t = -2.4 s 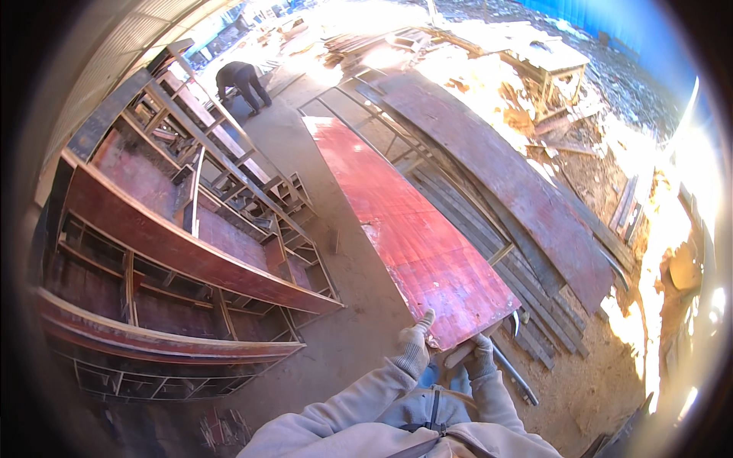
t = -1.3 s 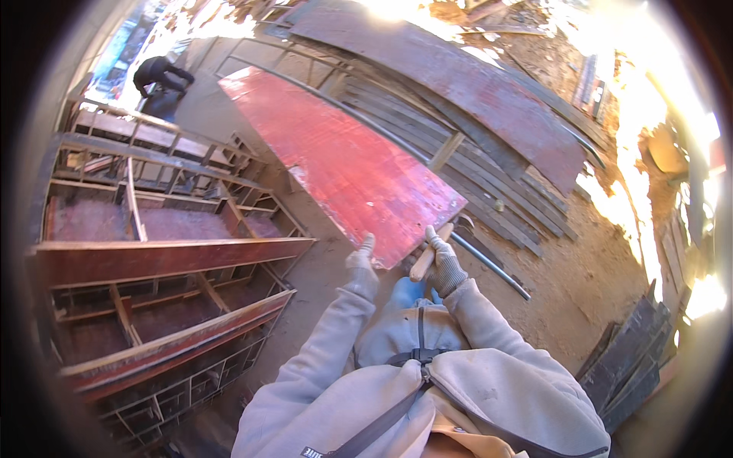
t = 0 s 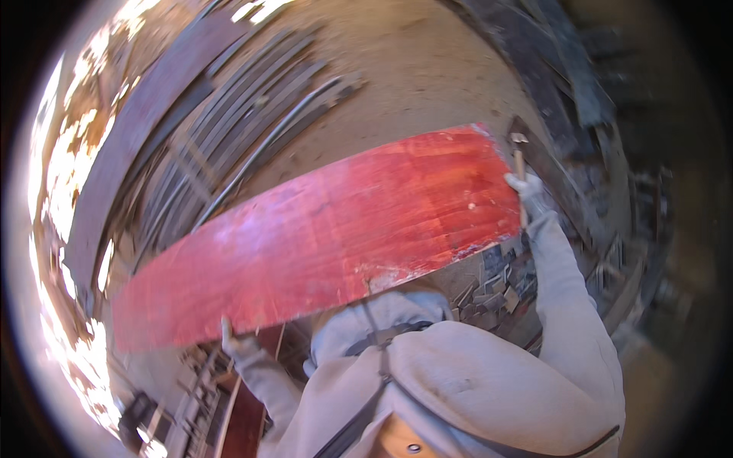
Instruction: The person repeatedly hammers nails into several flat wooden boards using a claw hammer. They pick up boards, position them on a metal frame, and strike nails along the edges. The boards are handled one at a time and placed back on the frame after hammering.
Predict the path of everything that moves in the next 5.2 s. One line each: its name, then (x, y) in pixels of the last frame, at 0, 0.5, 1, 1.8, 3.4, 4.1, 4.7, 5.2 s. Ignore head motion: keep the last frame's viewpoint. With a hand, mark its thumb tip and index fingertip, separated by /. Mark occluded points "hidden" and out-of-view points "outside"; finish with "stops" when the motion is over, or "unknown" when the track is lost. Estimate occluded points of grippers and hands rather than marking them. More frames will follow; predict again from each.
bright red wooden board: (315, 240) (327, 169) (548, 131) (530, 195) stops
claw hammer with wooden handle: (520, 169) (522, 273) (434, 361) (493, 198) (298, 61) (293, 73) (272, 104) (279, 70)
faded purple-red wooden board: (135, 120) (135, 120) (135, 120) (135, 120) (135, 120) (213, 158) (220, 155) (215, 159)
left hand: (221, 319)/(226, 305) (276, 181)/(273, 166) (605, 196)/(593, 174) (282, 310)/(275, 306) (216, 175)/(229, 171) (228, 161)/(244, 163) (222, 158)/(237, 162) (223, 157)/(236, 163)
right hand: (508, 173)/(507, 178) (514, 276)/(511, 275) (441, 350)/(443, 346) (483, 198)/(484, 211) (287, 67)/(292, 71) (283, 78)/(288, 85) (260, 105)/(268, 112) (267, 75)/(273, 81)

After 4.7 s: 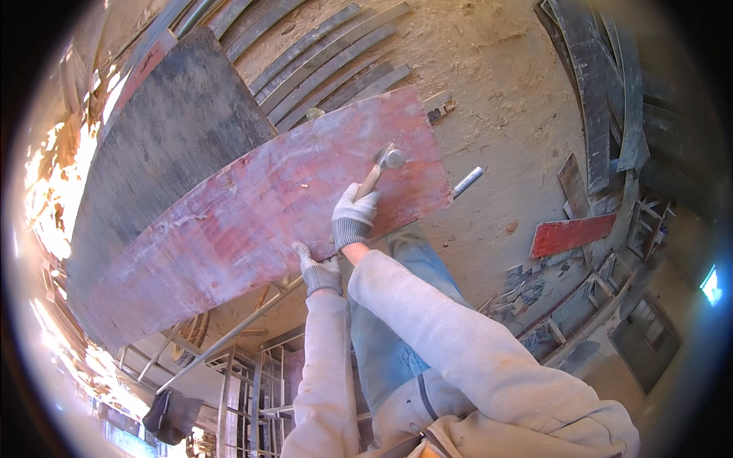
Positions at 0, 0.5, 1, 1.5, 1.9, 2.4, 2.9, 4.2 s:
claw hammer with wooden handle: (371, 183) (424, 181) (430, 145) (408, 184) (429, 178) (425, 168) (333, 241) (182, 210)
faded purple-red wooden board: (269, 212) (262, 216) (258, 217) (259, 217) (256, 218) (205, 262) (188, 299) (169, 306)
left hand: (293, 243)/(306, 234) (292, 239)/(303, 233) (291, 236)/(300, 231) (293, 237)/(302, 232) (292, 238)/(302, 230) (306, 233)/(318, 232) (291, 255)/(314, 231) (256, 250)/(277, 243)
right hand: (354, 183)/(363, 190) (406, 186)/(412, 195) (419, 156)/(421, 178) (402, 190)/(409, 193) (405, 174)/(412, 172) (413, 179)/(420, 192) (339, 252)/(349, 255) (195, 224)/(195, 201)

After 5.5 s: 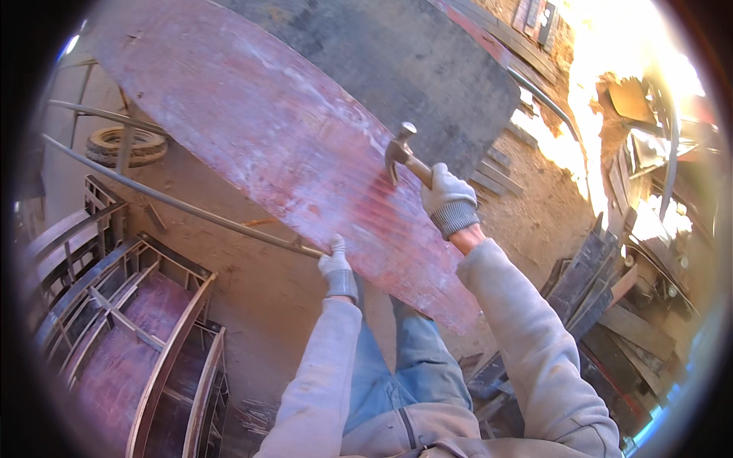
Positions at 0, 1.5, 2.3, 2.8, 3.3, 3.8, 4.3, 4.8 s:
claw hammer with wooden handle: (418, 168) (453, 191) (435, 192) (422, 206) (436, 306) (414, 290) (399, 296) (399, 323)
faded purple-red wooden board: (292, 143) (307, 152) (308, 153) (321, 161) (352, 189) (341, 177) (360, 192) (370, 197)
left hand: (336, 231)/(335, 243) (342, 237)/(338, 249) (344, 236)/(342, 245) (346, 240)/(347, 244) (356, 250)/(369, 254) (337, 244)/(349, 253) (342, 236)/(345, 253) (352, 239)/(362, 252)
right hand: (425, 185)/(437, 178) (440, 207)/(442, 209) (430, 211)/(427, 218) (419, 226)/(426, 230) (421, 309)/(416, 313) (397, 298)/(403, 301) (380, 303)/(377, 309) (389, 328)/(398, 326)

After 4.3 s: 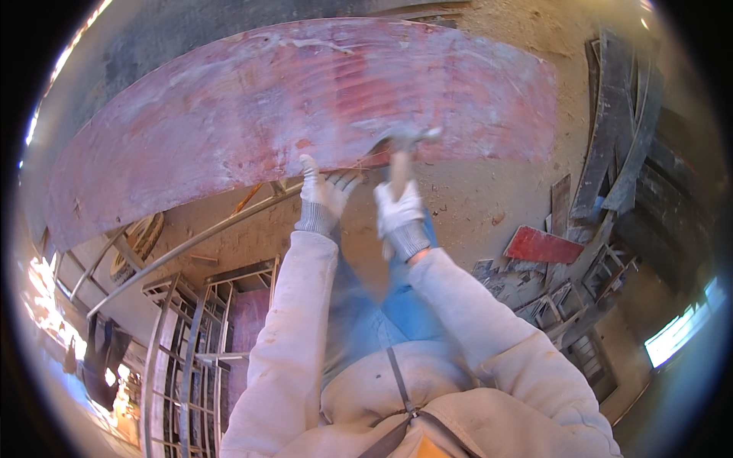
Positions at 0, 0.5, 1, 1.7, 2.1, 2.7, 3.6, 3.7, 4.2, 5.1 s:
claw hammer with wooden handle: (400, 172) (416, 202) (381, 165) (385, 157) (402, 147) (401, 201) (442, 184) (396, 201) (393, 196) (393, 179)
faded purple-red wooden board: (281, 105) (286, 103) (257, 122) stops
left hand: (299, 156)/(333, 163) (308, 151)/(342, 151) (297, 170)/(351, 152) (312, 178)/(353, 152) (313, 172)/(355, 151) (316, 170)/(358, 149) (321, 170)/(361, 151) (323, 167)/(359, 154) (320, 174)/(354, 162) (358, 162)/(366, 159)
right hand: (382, 193)/(387, 201) (405, 216)/(420, 205) (391, 184)/(402, 161) (407, 150)/(409, 141) (404, 136)/(403, 126) (414, 206)/(426, 187) (437, 194)/(422, 216) (414, 204)/(394, 228) (401, 220)/(411, 204) (396, 203)/(408, 197)

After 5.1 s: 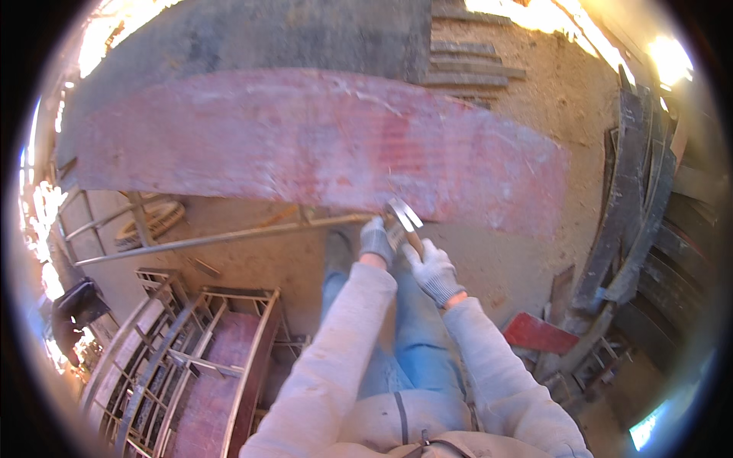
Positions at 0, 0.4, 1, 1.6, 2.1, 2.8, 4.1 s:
claw hammer with wooden handle: (411, 234) (460, 257) (467, 249) (461, 260) (464, 266) (479, 263) (140, 218)
faded purple-red wooden board: (304, 137) (304, 137) (304, 137) (304, 137) (304, 137) (304, 137) (189, 130)
left hand: (382, 215)/(389, 215) (382, 220)/(391, 221) (382, 213)/(392, 215) (385, 209)/(388, 202) (380, 211)/(381, 210) (391, 203)/(397, 200) (170, 184)/(187, 173)
right hand: (410, 254)/(421, 253) (451, 259)/(450, 272) (465, 250)/(463, 265) (464, 262)/(464, 276) (469, 262)/(473, 276) (473, 271)/(474, 279) (218, 217)/(236, 211)

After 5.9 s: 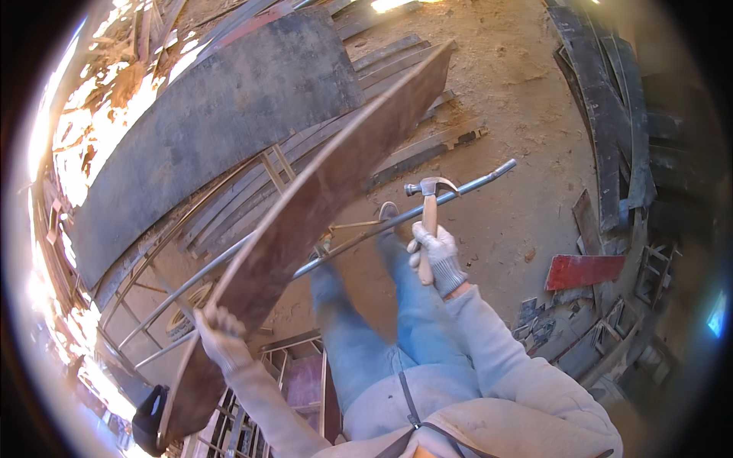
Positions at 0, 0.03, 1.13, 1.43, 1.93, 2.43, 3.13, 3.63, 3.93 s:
claw hammer with wooden handle: (429, 214) (432, 213) (248, 217) (248, 217) (329, 153) (475, 139) (392, 203) (534, 87) (532, 75)
faded purple-red wooden board: (300, 223) (298, 213) (281, 245) (302, 230) (325, 222) (358, 197) (351, 186) (357, 193) (356, 203)
left hand: (190, 303)/(214, 303) (190, 297)/(211, 294) (231, 296)/(216, 285) (230, 291)/(217, 283) (230, 266)/(211, 281) (253, 224)/(220, 248) (252, 218)/(234, 244) (248, 223)/(226, 249) (249, 237)/(222, 246)
right hand: (417, 227)/(418, 233) (420, 229)/(420, 230) (348, 235)/(352, 221) (379, 226)/(391, 212) (330, 142)/(343, 131) (496, 157)/(486, 169) (406, 190)/(396, 203) (552, 114)/(546, 127) (553, 93)/(549, 101)

